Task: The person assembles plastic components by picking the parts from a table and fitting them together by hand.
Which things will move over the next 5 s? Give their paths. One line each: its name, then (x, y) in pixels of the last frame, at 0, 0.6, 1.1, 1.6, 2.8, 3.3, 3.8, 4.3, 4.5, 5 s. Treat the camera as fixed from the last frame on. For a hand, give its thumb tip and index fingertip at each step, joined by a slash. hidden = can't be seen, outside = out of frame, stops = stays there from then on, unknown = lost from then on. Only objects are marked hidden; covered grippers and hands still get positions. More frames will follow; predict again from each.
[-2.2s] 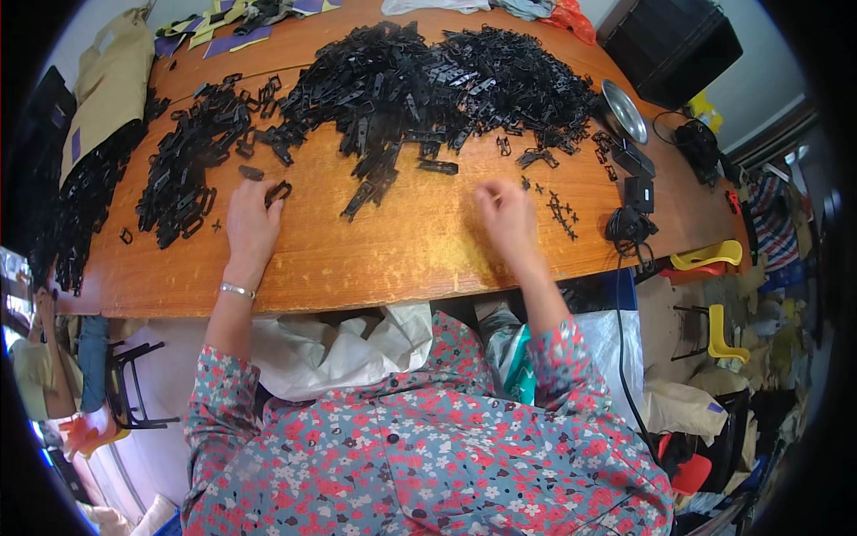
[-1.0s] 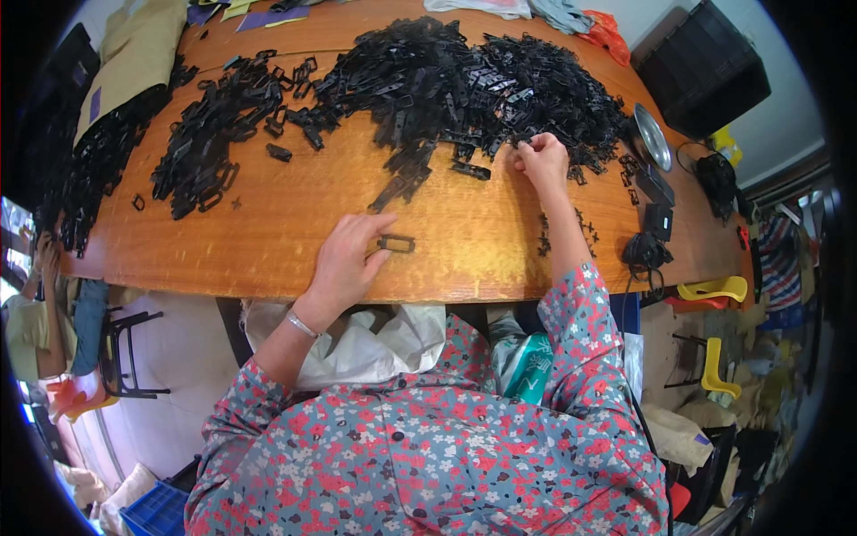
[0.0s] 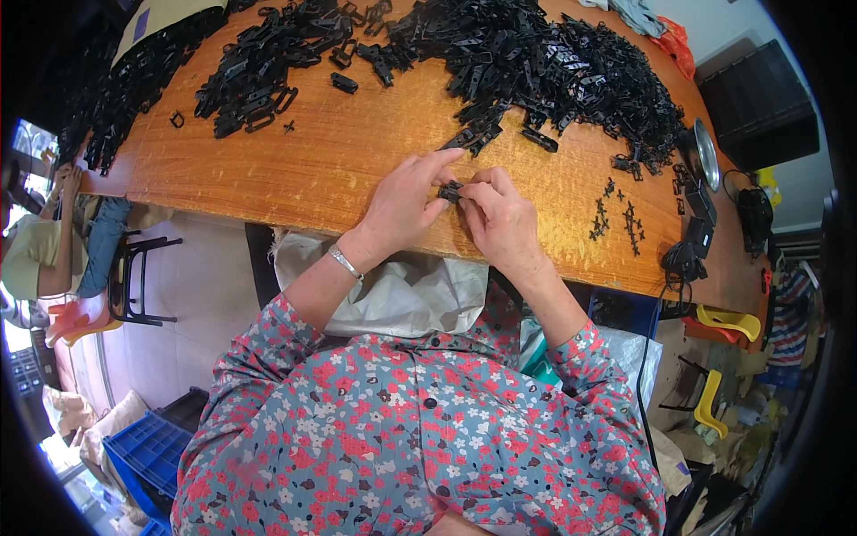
black plastic loop frame: (450, 192) (453, 199) (465, 198) (464, 196) (459, 249) (469, 243) (459, 204) (452, 204) (435, 201) (442, 202)
small black plastic lever: (455, 189) (457, 199) (468, 197) (465, 195) (460, 247) (469, 242) (460, 202) (452, 202) (435, 200) hidden
long black plastic clip base: (457, 142) (457, 142) (457, 142) (457, 142) (457, 142) (459, 139) (457, 189) (422, 192) (423, 187) (429, 191)
left hand: (437, 203)/(458, 153) (448, 205)/(464, 169) (465, 211)/(472, 188) (459, 217)/(460, 185) (448, 229)/(453, 221) (457, 149)/(451, 129) (450, 201)/(447, 181) (417, 190)/(418, 179) (419, 192)/(419, 163) (432, 210)/(430, 166)
right hand: (467, 202)/(466, 195) (472, 216)/(466, 204) (480, 218)/(476, 203) (477, 225)/(469, 203) (478, 237)/(457, 235) (487, 240)/(463, 240) (475, 207)/(456, 196) (463, 207)/(447, 196) (447, 206)/(442, 192) (438, 219)/(453, 201)

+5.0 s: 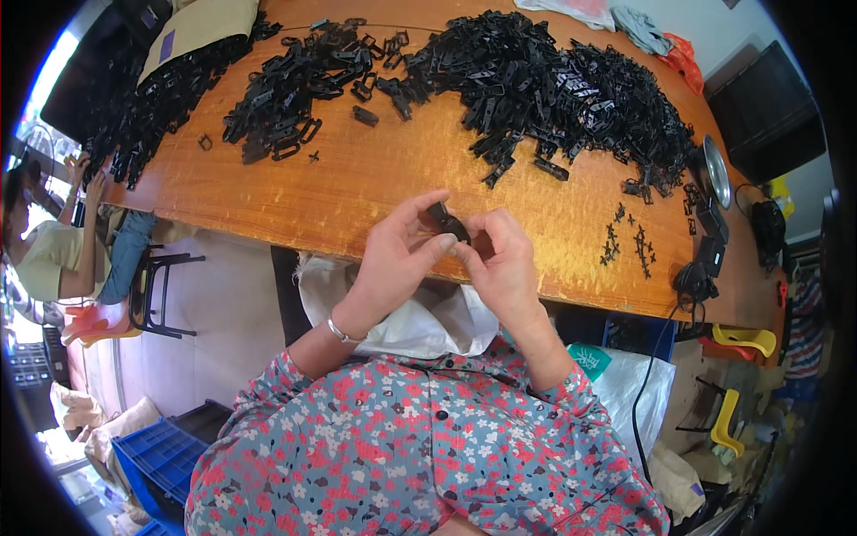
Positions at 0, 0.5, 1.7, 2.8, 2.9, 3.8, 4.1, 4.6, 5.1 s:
black plastic loop frame: (364, 117) (364, 117) (364, 117) (363, 127) (377, 133) (485, 223) (483, 220) (483, 220) (524, 210)
small black plastic lever: hidden hidden hidden hidden hidden (571, 176) (571, 176) (561, 190) (531, 215)
left hand: (447, 238)/(446, 197) (442, 240)/(450, 217) (450, 197)/(478, 216) (357, 129)/(362, 116) (373, 131)/(376, 125) (475, 225)/(486, 214) (479, 225)/(484, 209) (479, 224)/(485, 207) (516, 206)/(518, 200)
right hand: (454, 247)/(468, 230) (445, 249)/(447, 219) (447, 266)/(446, 263) (508, 231)/(509, 222) (552, 198)/(554, 191) (615, 182)/(611, 169) (574, 202)/(567, 189) (560, 201)/(569, 187) (537, 222)/(542, 205)

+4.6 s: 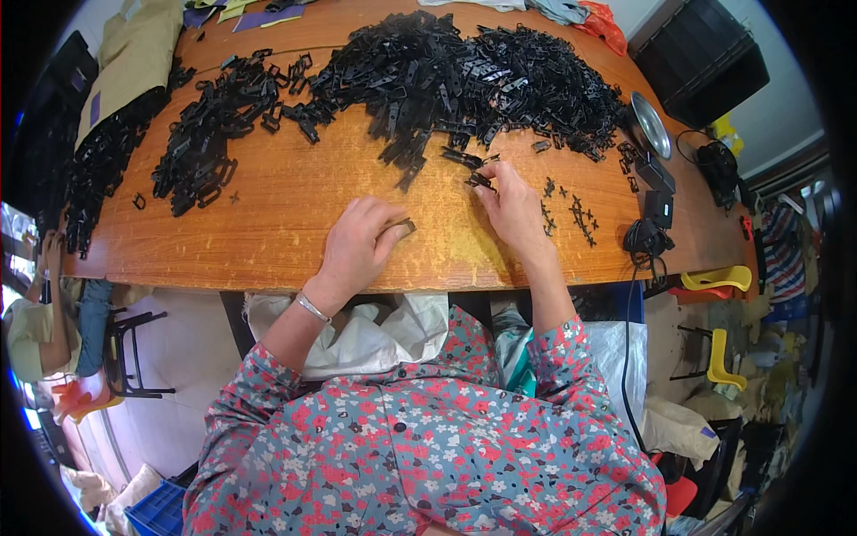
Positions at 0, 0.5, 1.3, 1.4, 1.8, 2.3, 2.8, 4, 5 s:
black plastic loop frame: (403, 226) (444, 209) (431, 227) (424, 228) (397, 238) (396, 238) (395, 238) (422, 237) (422, 226)
small black plastic lever: (482, 180) (452, 211) (439, 223) (434, 229) (413, 232) (406, 234) (403, 235) (419, 236) (420, 222)
long black plastic clip base: (408, 176) (408, 176) (408, 176) (408, 176) (408, 176) (408, 176) (408, 176) (408, 176) (405, 217)
small black plastic lever: (475, 182) (483, 184) (497, 188) stops
left hand: (399, 232)/(401, 213) (432, 206)/(434, 200) (421, 229)/(427, 219) (416, 234)/(423, 215) (390, 247)/(396, 208) (388, 245)/(396, 199) (391, 246)/(397, 200) (412, 223)/(418, 216) (401, 220)/(402, 202)
right hand: (481, 191)/(487, 175) (457, 217)/(459, 199) (443, 222)/(435, 219) (435, 232)/(432, 230) (426, 236)/(431, 229) (414, 234)/(416, 225) (415, 229)/(411, 221) (433, 231)/(415, 237) (430, 234)/(424, 215)

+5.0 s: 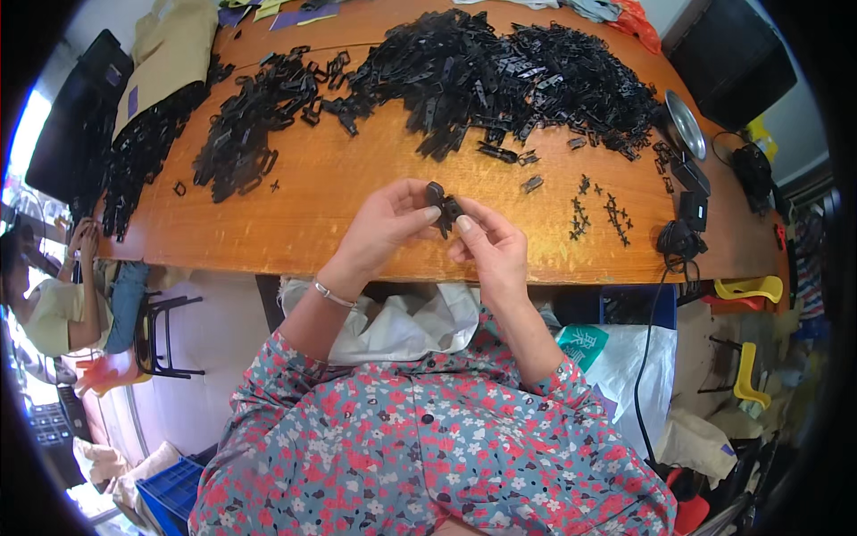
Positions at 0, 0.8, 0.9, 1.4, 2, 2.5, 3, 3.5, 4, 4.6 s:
black plastic loop frame: (453, 213) (434, 230) (432, 232) (411, 260) (389, 289) hidden hidden hidden hidden hidden
long black plastic clip base: (438, 205) (426, 219) (425, 222) (405, 253) (384, 285) hidden hidden hidden hidden hidden
small black plastic lever: (532, 184) (532, 184) (532, 184) (532, 184) (532, 184) (532, 184) (519, 183) (468, 208) (462, 215) (456, 224)
black plastic loop frame: hidden hidden hidden hidden hidden hidden hidden (312, 108) (395, 203) (425, 222)
long black plastic clip base: hidden hidden hidden hidden hidden (435, 140) (416, 156) (397, 158) stops
left hand: (434, 208)/(435, 191) (427, 231)/(425, 209) (422, 226)/(418, 203) (403, 215)/(451, 232) (375, 235)/(383, 237) (429, 151)/(434, 132) (403, 152)/(406, 141) (341, 134)/(345, 119) (384, 215)/(382, 198) (409, 236)/(413, 203)
right hand: (461, 223)/(456, 204) (421, 241)/(434, 211) (420, 244)/(424, 218) (403, 266)/(400, 265) (390, 302)/(393, 298) (459, 250)/(461, 240) (527, 191)/(526, 178) (475, 215)/(477, 207) (472, 215)/(480, 212) (466, 219)/(454, 209)

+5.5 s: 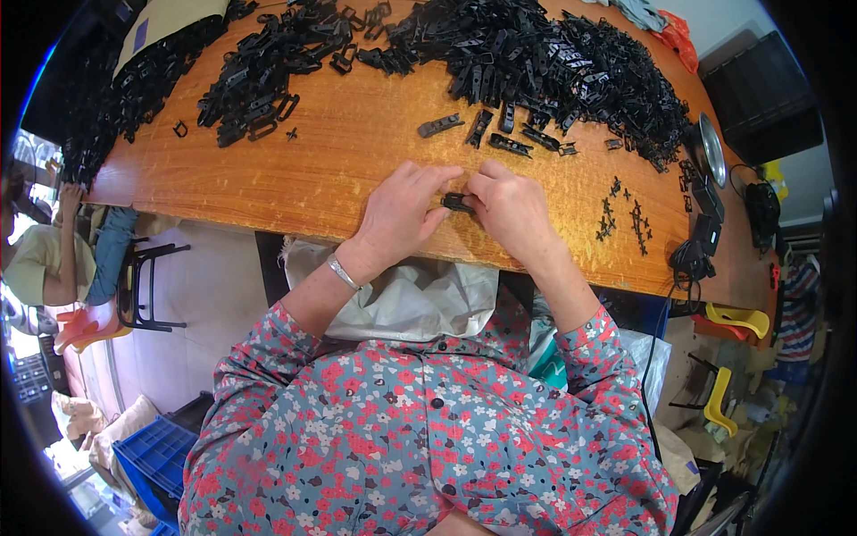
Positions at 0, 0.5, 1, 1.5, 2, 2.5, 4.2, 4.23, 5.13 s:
small black plastic lever: (463, 202) (463, 221) (484, 223) (472, 191) (468, 211) (453, 211) hidden hidden hidden
black plastic loop frame: (455, 202) (462, 222) (482, 224) (470, 192) (467, 212) (452, 212) (423, 273) (423, 273) hidden
long black plastic clip base: (439, 126) (439, 126) (443, 125) (438, 181) (436, 208) (439, 198) (415, 271) (414, 271) hidden
left hand: (440, 213)/(459, 172) (453, 213)/(456, 203) (441, 143)/(437, 124) (435, 193)/(439, 167) (429, 203)/(437, 189) (439, 207)/(443, 183) (397, 192)/(428, 206) (396, 197)/(428, 210) (339, 135)/(341, 105)
right hand: (471, 200)/(476, 196) (470, 214)/(471, 215) (498, 219)/(476, 221) (487, 192)/(464, 186) (482, 210)/(460, 207) (449, 227)/(453, 212) (421, 280)/(415, 281) (420, 282)/(415, 284) (555, 180)/(555, 175)

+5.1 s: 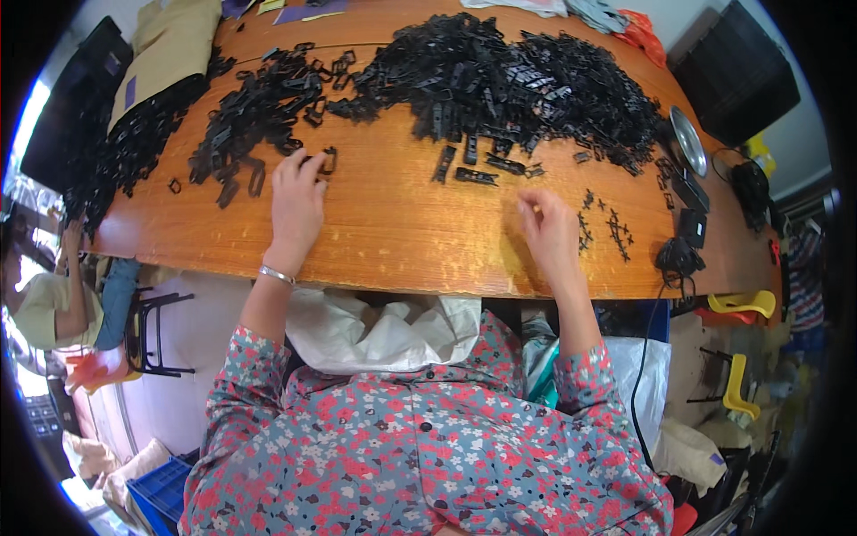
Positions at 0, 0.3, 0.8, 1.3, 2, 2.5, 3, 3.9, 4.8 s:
black plastic loop frame: hidden (366, 203) (376, 221) (419, 239) (421, 242) (416, 244) (430, 251) (455, 261) (447, 233)
small black plastic lever: (534, 170) (533, 171) (512, 210) (461, 251) (460, 257) (422, 244) (434, 249) (456, 260) hidden
long black plastic clip base: (443, 163) (443, 163) (443, 163) (443, 163) (443, 163) (443, 163) (443, 163) (443, 151) (439, 219)
black plastic loop frame: (328, 161) (395, 166) stops
left hand: (320, 185)/(318, 156) (376, 207)/(376, 174) (374, 223)/(373, 202) (407, 250)/(413, 230) (409, 254)/(413, 218) (409, 255)/(412, 213) (416, 252)/(416, 230) (441, 161)/(438, 146) (446, 238)/(444, 201)
right hand: (525, 204)/(525, 198) (544, 173)/(542, 164) (517, 216)/(522, 208) (463, 245)/(479, 243) (470, 254)/(472, 245) (430, 241)/(434, 236) (428, 251)/(437, 241) (471, 260)/(450, 257) (442, 249)/(455, 231)

